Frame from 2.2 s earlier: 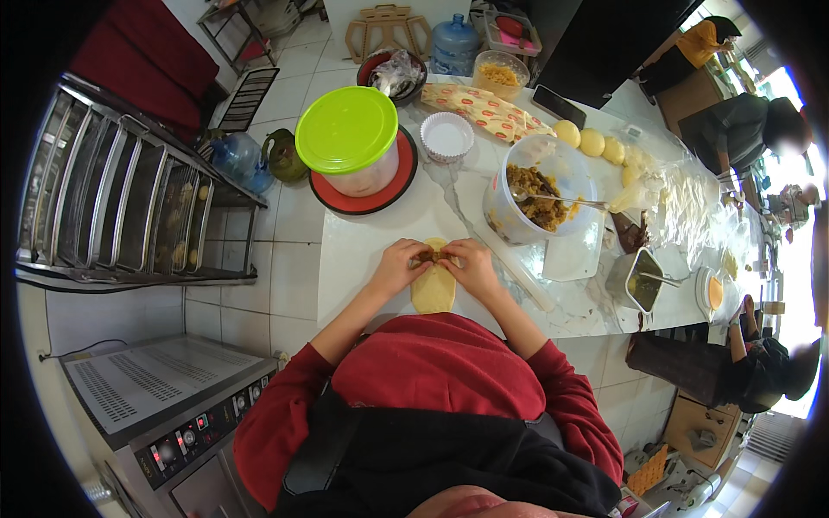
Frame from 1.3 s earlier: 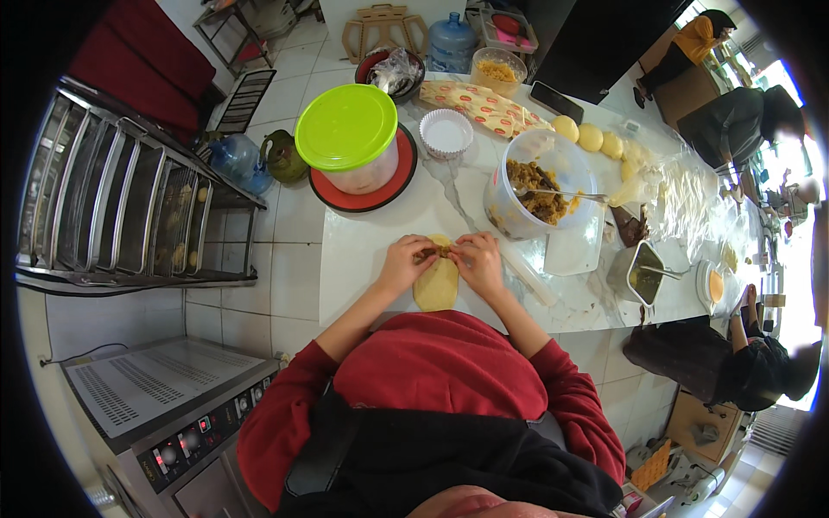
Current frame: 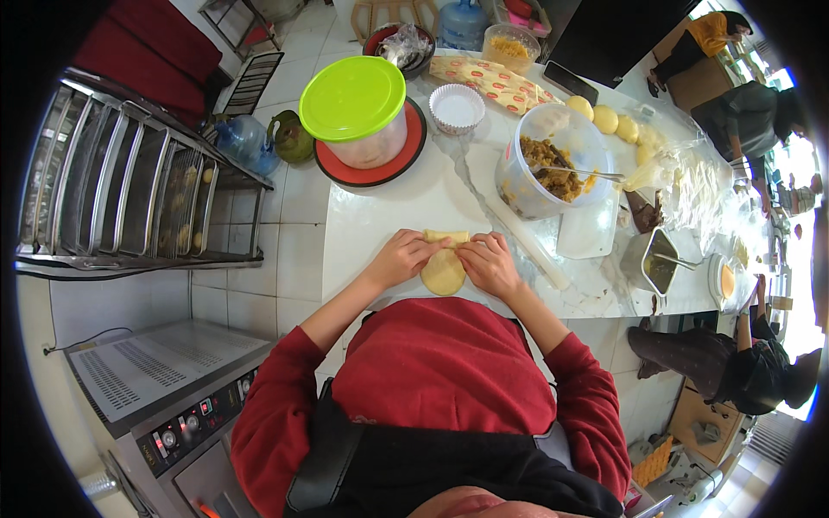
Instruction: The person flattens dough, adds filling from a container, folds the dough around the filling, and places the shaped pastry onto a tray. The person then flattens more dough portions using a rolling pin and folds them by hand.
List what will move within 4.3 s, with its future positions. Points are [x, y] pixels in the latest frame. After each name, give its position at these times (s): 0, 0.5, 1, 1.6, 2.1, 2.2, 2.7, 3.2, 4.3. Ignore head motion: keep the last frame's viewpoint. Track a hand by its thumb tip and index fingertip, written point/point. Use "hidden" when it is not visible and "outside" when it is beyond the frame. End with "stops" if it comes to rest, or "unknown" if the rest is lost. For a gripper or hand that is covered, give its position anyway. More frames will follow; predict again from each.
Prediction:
white rolling pin: [528, 245] [528, 245] [527, 252] [431, 260] [443, 277] [442, 299] [511, 250] [530, 234] [530, 234]
white plastic dough scraper: [588, 228] [588, 228] [588, 228] [588, 228] [588, 228] [588, 228] [588, 228] [590, 223] [496, 311]
left hand: [432, 256]/[441, 241] [441, 244]/[444, 224] [428, 242]/[429, 219] [389, 224]/[380, 201] [433, 275]/[425, 243] [429, 297]/[426, 268] [454, 290]/[462, 260] [450, 250]/[457, 223] [450, 250]/[455, 227]
right hand: [467, 256]/[460, 247] [462, 243]/[462, 226] [481, 242]/[490, 226] [468, 269]/[464, 243] [461, 278]/[478, 248] [462, 303]/[471, 275] [523, 270]/[525, 249] [584, 220]/[623, 213] [520, 303]/[536, 288]

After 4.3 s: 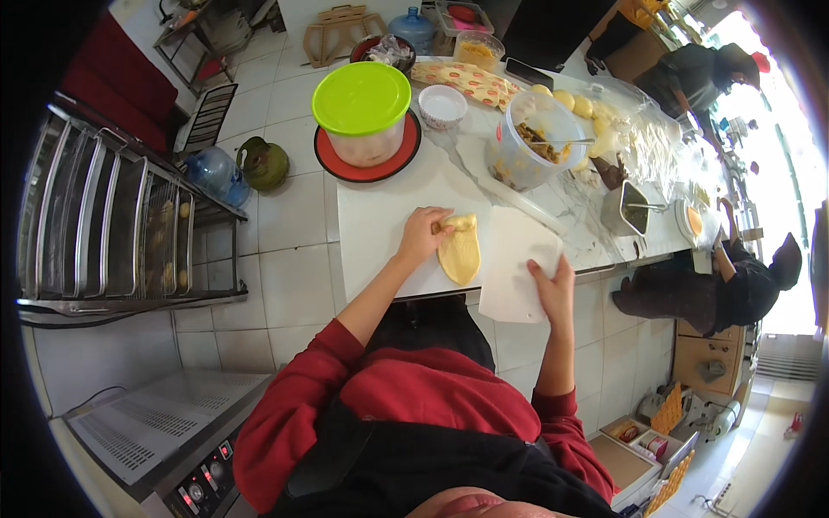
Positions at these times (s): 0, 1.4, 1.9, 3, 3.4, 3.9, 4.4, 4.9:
white plastic dough scraper: [518, 265] [467, 285] [493, 281] [569, 189] [584, 190] stops
left hand: [454, 232]/[455, 210] [342, 246]/[349, 235] [331, 249]/[336, 237] [451, 304]/[459, 284] [446, 307]/[454, 284] [439, 240]/[434, 219] [443, 241]/[444, 227] [440, 226]/[439, 214]
right hand: [534, 257]/[542, 243] [471, 273]/[479, 248] [494, 266]/[512, 239] [547, 219]/[568, 199] [485, 297]/[469, 279] [478, 263]/[474, 257] [434, 202]/[434, 198] [445, 222]/[443, 211]

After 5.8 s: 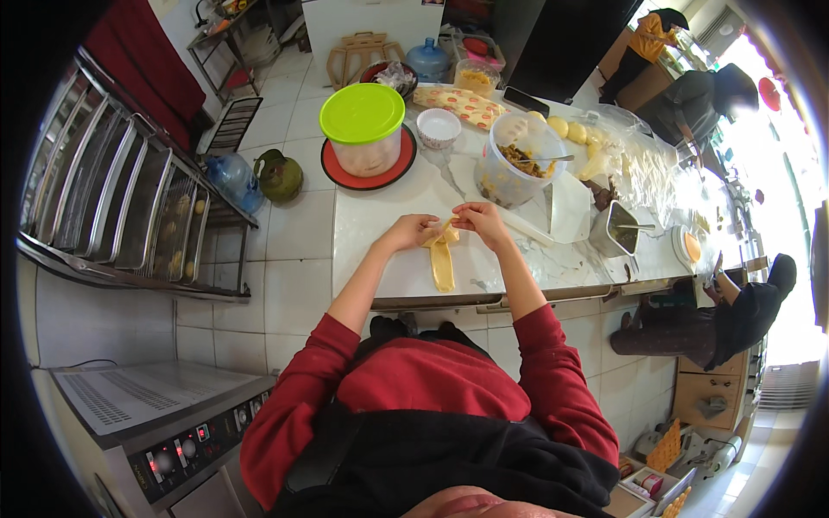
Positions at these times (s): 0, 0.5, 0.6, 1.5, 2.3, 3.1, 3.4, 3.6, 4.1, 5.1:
filled yellow dough pastry: [442, 249] [442, 251] [441, 250] [441, 245] [440, 250] [439, 255] [441, 267] [446, 277] [444, 286] [448, 271]
left hand: [438, 236]/[439, 226] [442, 248]/[445, 226] [440, 250]/[445, 228] [441, 244]/[440, 223] [426, 251]/[435, 227] [425, 251]/[428, 237] [434, 267]/[437, 251] [435, 290]/[440, 274] [435, 300]/[438, 284] [443, 276]/[439, 247]
right hand: [458, 212]/[453, 211] [449, 205]/[445, 203] [451, 198]/[446, 197] [447, 243]/[454, 238] [449, 248]/[446, 229] [453, 251]/[447, 237] [451, 267]/[447, 254] [461, 285]/[455, 274] [461, 296]/[455, 286] [458, 294]/[453, 271]

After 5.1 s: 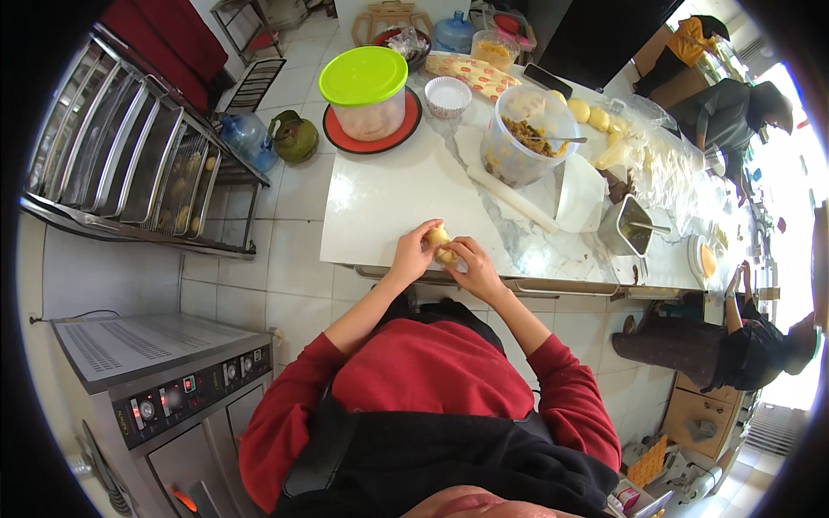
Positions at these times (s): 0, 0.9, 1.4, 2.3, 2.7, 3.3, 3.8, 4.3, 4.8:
filled yellow dough pastry: [442, 245] [444, 244] [483, 256] [469, 324] [469, 319] hidden hidden hidden hidden
white rolling pin: [513, 199] [513, 199] [513, 199] [513, 199] [513, 199] [513, 199] [510, 208] [576, 211] [548, 201]
metal baking tray: hidden [408, 273] [412, 275] [421, 297] [420, 293] [425, 285] hidden hidden hidden
left hand: [438, 249]/[437, 219] [444, 250]/[431, 238] [426, 268]/[426, 274] [417, 335]/[420, 328] [421, 331]/[422, 325] [427, 283]/[427, 285] [399, 300]/[404, 307] [376, 187]/[398, 169] [485, 154]/[471, 138]
right hand: [451, 270]/[448, 245] [450, 257]/[439, 225] [485, 276]/[469, 244] [476, 334]/[462, 312] [477, 329]/[466, 314] [477, 310]/[469, 299] [520, 226]/[526, 210] [552, 230]/[575, 230] [534, 226]/[555, 214]

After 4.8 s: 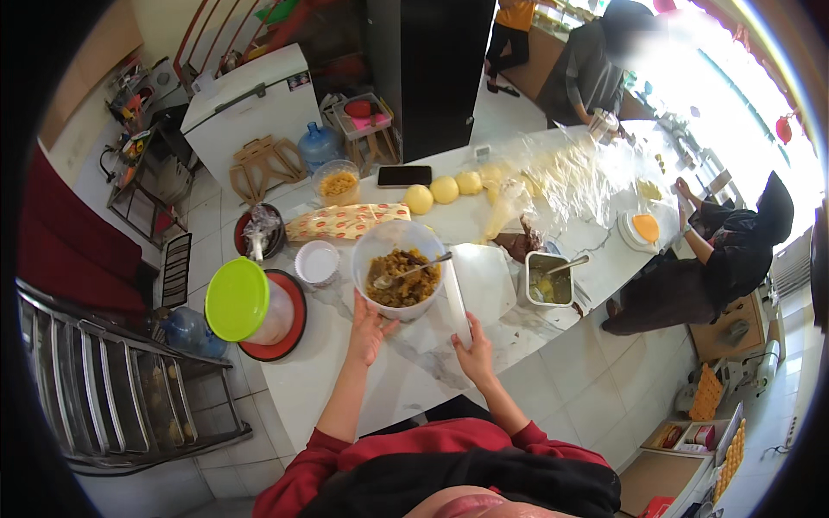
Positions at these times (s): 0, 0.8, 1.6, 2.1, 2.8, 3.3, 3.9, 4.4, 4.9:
white rolling pin: [456, 304] [382, 335] [320, 358] [307, 359] [304, 354] [303, 361] [262, 379] [299, 387] [350, 391]
clear plastic sheet: [563, 177] [563, 169] [564, 171] [564, 160] [548, 160] [554, 164] [536, 168] stops
yellow dough portion: hidden hidden [501, 190] [501, 190] [501, 190] [496, 193] [509, 181] [338, 398] [326, 394]
left hand: [374, 304]/[358, 287] [401, 357]/[391, 362] [345, 361]/[344, 378] [337, 361]/[338, 376] [336, 356]/[339, 373] [332, 364]/[335, 380] [292, 382]/[294, 395] [304, 420]/[294, 418] [329, 393]/[312, 380]
right hand: [454, 335]/[468, 312] [471, 186]/[461, 172] [526, 189]/[518, 173] [493, 157]/[490, 133] [508, 166]/[513, 164] [492, 205]/[502, 183] [525, 193]/[526, 169] [369, 408]/[340, 394] [373, 384]/[364, 358]

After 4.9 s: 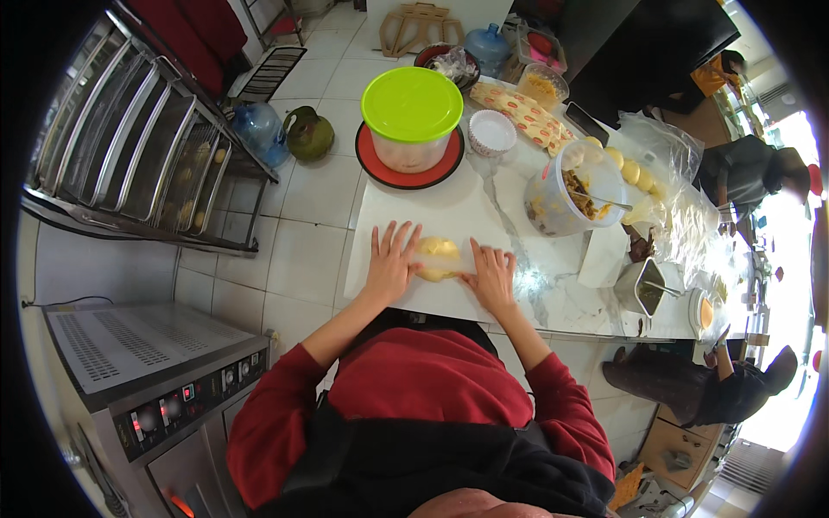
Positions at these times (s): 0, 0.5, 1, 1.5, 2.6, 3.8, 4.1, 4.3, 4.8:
white rolling pin: [440, 263] [435, 233] [421, 273] [284, 241] [310, 225] [374, 294] [378, 292] [365, 298] [337, 238]
clear plastic sheet: [680, 197] [680, 197] [680, 197] [680, 197] [680, 197] [683, 217] [686, 218] stops
yellow dough portion: [437, 258] [437, 258] [437, 258] [427, 255] [481, 216] stops
yellow dough portion: hidden hidden hidden hidden hidden hidden [646, 208] [653, 204] [666, 249]
left hand: [422, 252]/[418, 229] [406, 203]/[399, 218] [368, 279]/[368, 268] [294, 274]/[289, 267] [306, 258]/[302, 249] [416, 281]/[417, 295] [418, 279]/[420, 293] [406, 283]/[408, 295] [370, 257]/[361, 261]
right hand: [461, 271]/[473, 241] [459, 228]/[468, 229] [472, 231]/[478, 207] [432, 258]/[428, 241] [451, 247]/[469, 212] [641, 218]/[642, 203] [643, 216]/[643, 204] [654, 212]/[653, 195] [668, 270]/[674, 236]

